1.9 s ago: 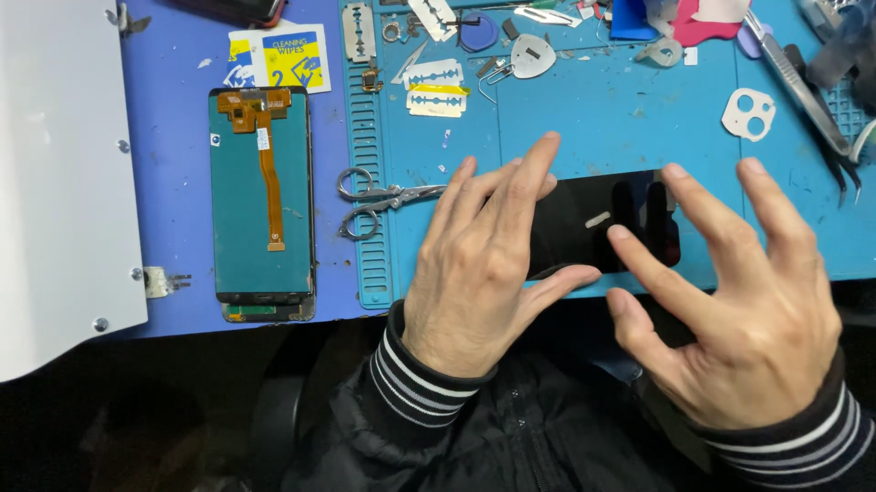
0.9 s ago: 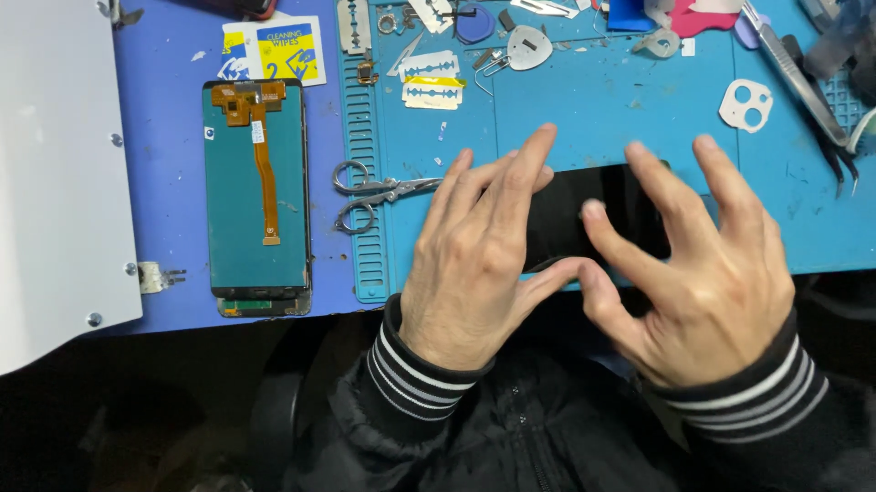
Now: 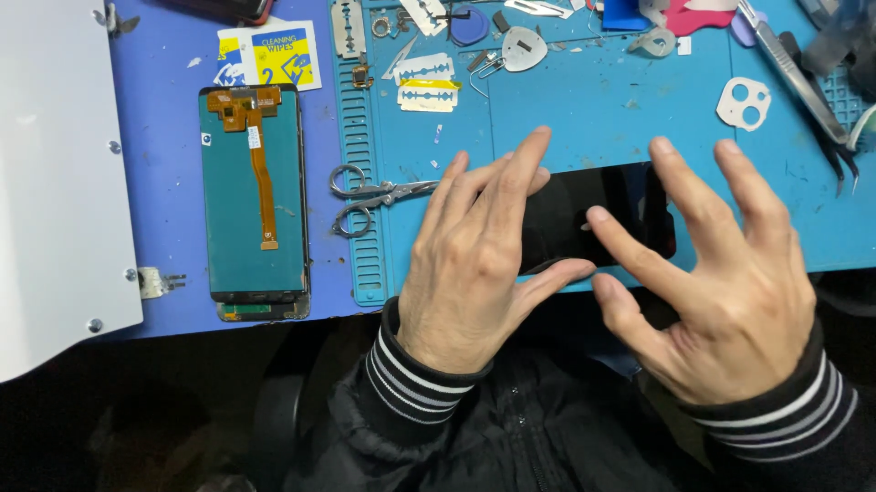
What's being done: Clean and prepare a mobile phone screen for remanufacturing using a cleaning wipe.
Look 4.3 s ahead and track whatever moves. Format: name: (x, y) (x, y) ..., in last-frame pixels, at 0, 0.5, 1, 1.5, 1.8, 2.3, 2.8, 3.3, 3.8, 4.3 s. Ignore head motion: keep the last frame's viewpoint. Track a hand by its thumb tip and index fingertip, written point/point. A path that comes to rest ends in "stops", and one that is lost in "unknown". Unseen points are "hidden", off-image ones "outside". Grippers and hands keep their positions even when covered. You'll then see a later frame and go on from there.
small whitish wad of adhesive: (589, 225) (583, 219) (585, 218) (583, 221) (601, 243) (605, 237) (598, 246) (587, 237) stops
right hand: (601, 274)/(596, 214) (595, 276)/(584, 213) (594, 264)/(589, 204) (590, 269)/(587, 207) (622, 306)/(608, 249) (628, 294)/(610, 260) (633, 280)/(613, 247) (591, 290)/(593, 225) (595, 290)/(587, 239) (594, 281)/(595, 233)

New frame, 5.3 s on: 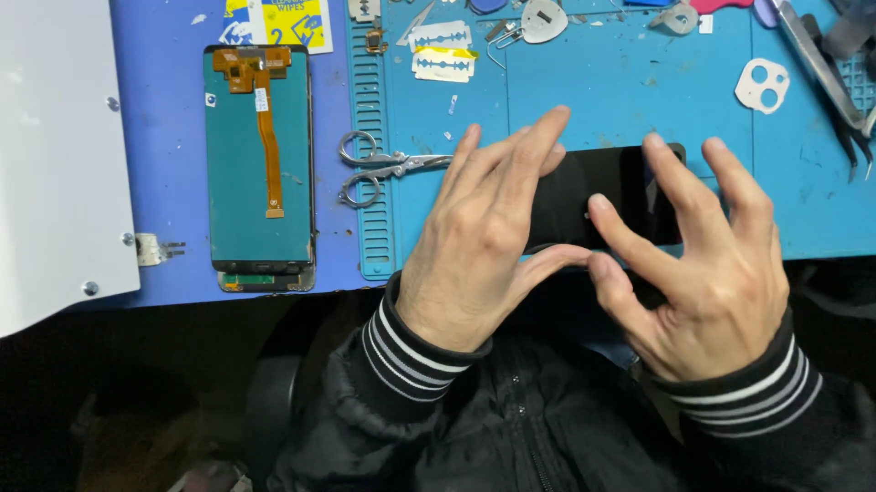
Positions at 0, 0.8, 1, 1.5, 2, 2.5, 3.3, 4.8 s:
small whitish wad of adhesive: (589, 213) (597, 225) (590, 200) (601, 223) (592, 211) (590, 188) (602, 190) (601, 182)
left hand: (590, 265)/(565, 117) (579, 257)/(568, 130) (581, 257)/(565, 124) (580, 259)/(566, 129) (584, 260)/(567, 123) (581, 257)/(561, 117) (591, 253)/(578, 115) (577, 250)/(579, 124)
right hand: (596, 250)/(596, 205) (595, 291)/(594, 235) (586, 252)/(597, 190) (596, 296)/(597, 232) (603, 273)/(595, 216) (576, 252)/(596, 172) (574, 254)/(606, 170) (581, 233)/(603, 161)

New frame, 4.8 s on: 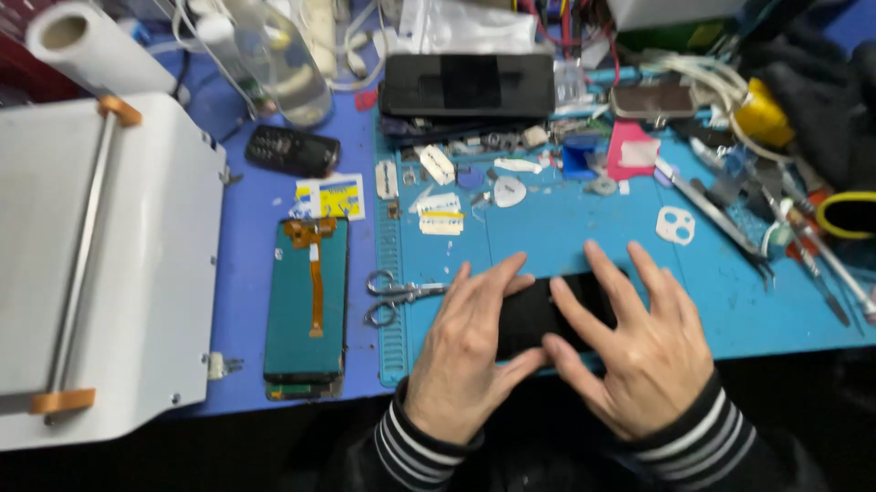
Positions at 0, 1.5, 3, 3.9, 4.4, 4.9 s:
left hand: (547, 354)/(525, 259) (545, 363)/(507, 259) stops
right hand: (549, 339)/(555, 283) (533, 333)/(543, 286) (541, 343)/(540, 299) (546, 341)/(538, 297) (525, 320)/(520, 278) (547, 334)/(536, 300)

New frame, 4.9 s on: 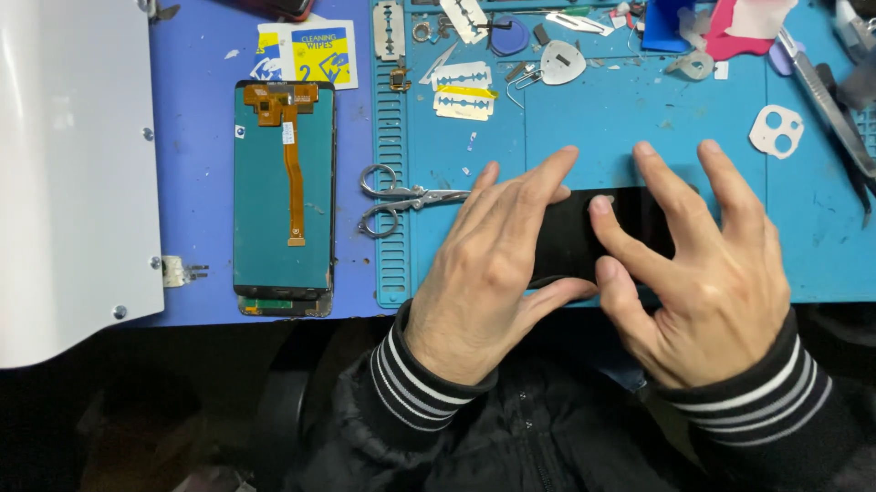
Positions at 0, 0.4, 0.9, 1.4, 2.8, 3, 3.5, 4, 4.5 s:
small whitish wad of adhesive: (602, 201) (602, 199) (601, 196) hidden (592, 211) (590, 209) (585, 205) stops
right hand: (604, 259)/(595, 212) (584, 244)/(581, 189) (600, 258)/(590, 207) (570, 240)/(573, 181) (615, 253)/(603, 210) (580, 237)/(571, 189) (602, 250)/(590, 200) (576, 239)/(567, 174) (606, 256)/(588, 211)

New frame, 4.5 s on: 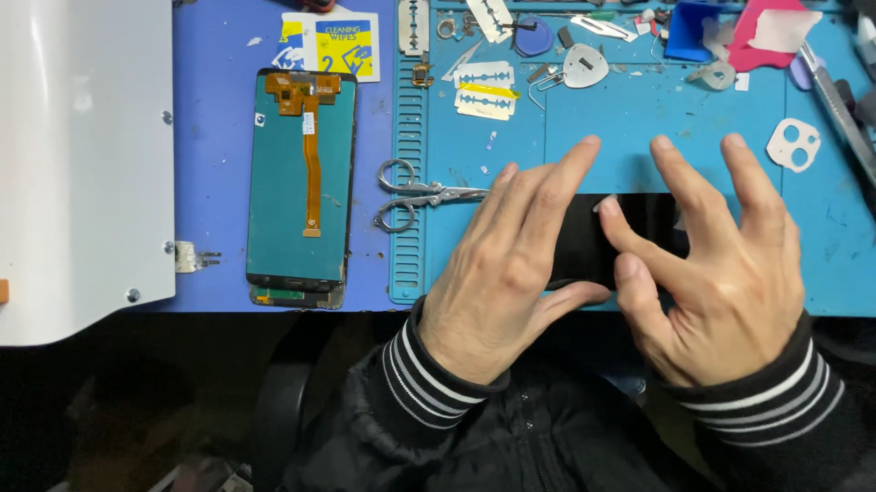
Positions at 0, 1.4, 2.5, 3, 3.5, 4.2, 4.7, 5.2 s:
small whitish wad of adhesive: (604, 204) (595, 201) hidden (602, 214) (603, 217) (604, 222) (599, 205) (599, 206)
right hand: (624, 258)/(606, 213) (612, 260)/(599, 201) (594, 246)/(596, 182) (609, 272)/(611, 220) (602, 249)/(596, 199) (620, 283)/(606, 229) (596, 254)/(610, 195) (600, 253)/(610, 202)

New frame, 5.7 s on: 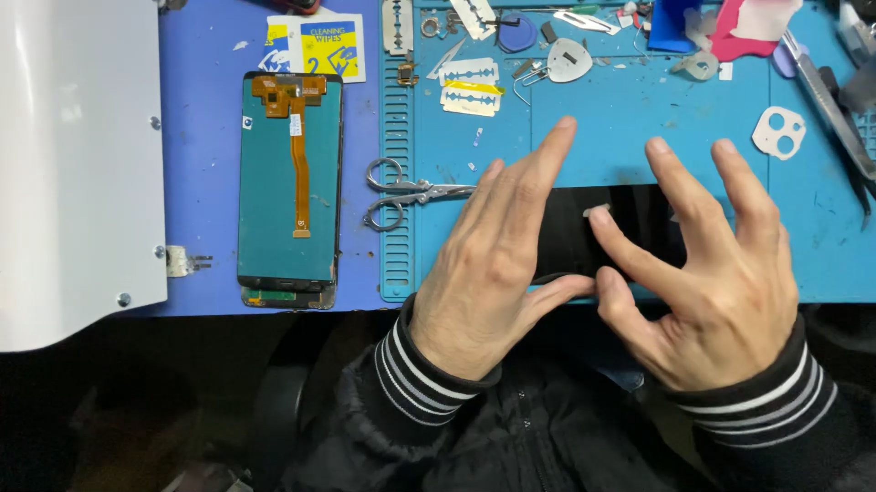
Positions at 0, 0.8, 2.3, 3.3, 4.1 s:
small whitish wad of adhesive: (595, 210) (593, 199) (601, 230) (597, 229) (600, 209)
right hand: (606, 265)/(599, 220) (589, 260)/(585, 199) (608, 302)/(606, 239) (610, 284)/(598, 238) (600, 263)/(594, 210)

